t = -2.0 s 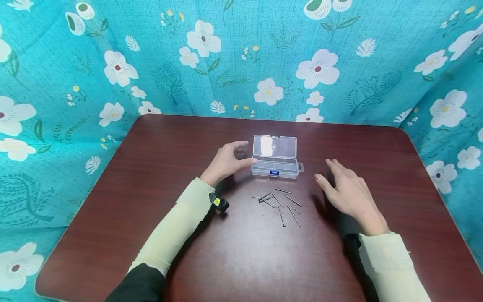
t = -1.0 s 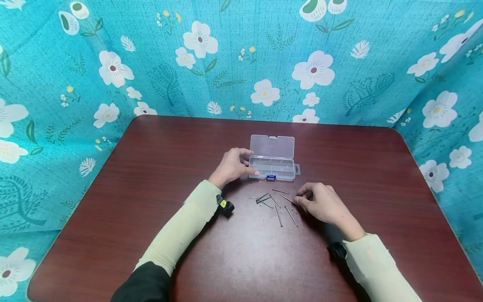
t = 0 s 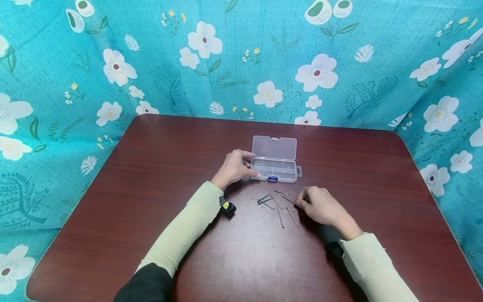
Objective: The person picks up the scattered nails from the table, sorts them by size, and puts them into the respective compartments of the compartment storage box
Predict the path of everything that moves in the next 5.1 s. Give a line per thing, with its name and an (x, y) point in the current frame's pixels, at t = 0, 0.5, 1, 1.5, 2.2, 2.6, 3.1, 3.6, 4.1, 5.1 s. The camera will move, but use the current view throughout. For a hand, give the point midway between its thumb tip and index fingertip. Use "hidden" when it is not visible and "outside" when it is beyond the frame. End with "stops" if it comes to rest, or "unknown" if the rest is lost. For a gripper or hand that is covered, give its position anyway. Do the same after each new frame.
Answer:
long silver nail: (290, 200) (292, 182) (286, 167) (280, 165) (274, 162) stops
medium dark nail: (282, 193) (282, 193) (282, 193) (282, 193) (282, 193) (282, 193) (282, 193) (280, 194) (281, 195) (286, 171)
right hand: (302, 203) (303, 185) (297, 166) (290, 162) (288, 161) (292, 172) (293, 192) (290, 198) (295, 198) (299, 171)

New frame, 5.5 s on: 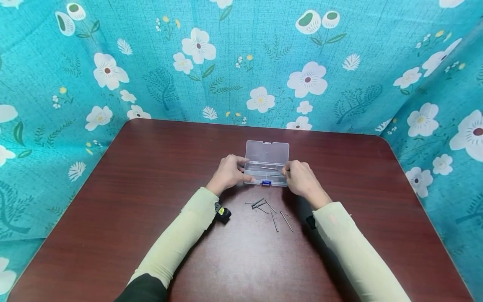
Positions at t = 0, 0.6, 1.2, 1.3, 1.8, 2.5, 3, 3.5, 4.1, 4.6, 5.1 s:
medium gray nail: (270, 206) (270, 206) (270, 206) (270, 206) (270, 206) (268, 204) (268, 203) (268, 197) (271, 186) (277, 174) (276, 177)
right hand: (290, 174) (285, 174) (285, 183) (284, 187) (277, 205) (280, 210) (280, 207) (279, 198) (283, 185) (288, 175) (285, 173)

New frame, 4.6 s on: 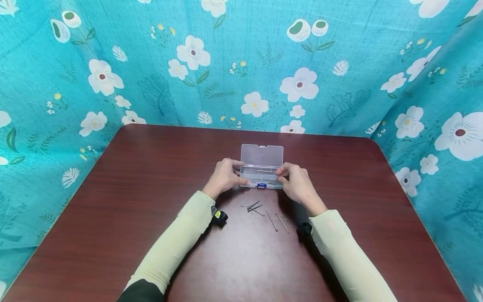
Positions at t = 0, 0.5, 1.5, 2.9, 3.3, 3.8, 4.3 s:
medium black nail: (254, 205) (254, 205) (254, 205) (253, 205) (256, 203) (265, 187) (270, 180)
right hand: (282, 177) (279, 176) (278, 185) (266, 209) (267, 203) (276, 188) (280, 181)

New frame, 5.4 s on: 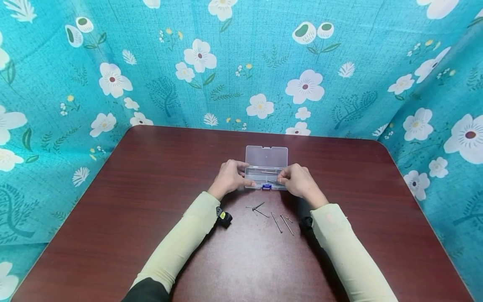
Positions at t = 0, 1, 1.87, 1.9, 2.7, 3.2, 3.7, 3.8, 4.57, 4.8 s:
medium black nail: (258, 206) (258, 206) (258, 206) (258, 206) (258, 207) (262, 197) (266, 191) (267, 189) (274, 181) (273, 182)
right hand: (283, 180) (276, 191) (263, 205) (263, 206) (264, 208) (268, 200) (275, 192) (276, 190) (283, 180) (283, 180)

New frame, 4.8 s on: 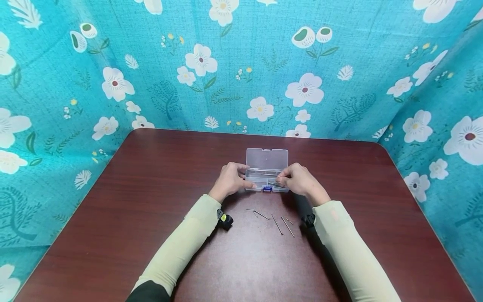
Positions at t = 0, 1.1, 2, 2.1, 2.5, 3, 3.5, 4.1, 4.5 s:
medium dark nail: (261, 215) (261, 215) (261, 215) (261, 215) (261, 215) (259, 214) (259, 213) (266, 198) (267, 193)
right hand: (284, 182) (285, 181) (276, 198) (274, 200) (269, 211) (266, 218) (272, 217) (279, 200) (279, 194)

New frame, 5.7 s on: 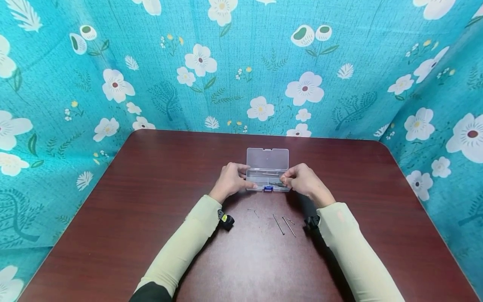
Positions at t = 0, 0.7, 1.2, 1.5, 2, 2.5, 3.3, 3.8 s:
long silver nail: (289, 226) (289, 226) (289, 226) (289, 226) (290, 227) (285, 225) (282, 219) (280, 204)
right hand: (287, 181) (288, 180) (285, 196) (284, 208) (286, 219) (287, 218) (290, 208) (291, 199)

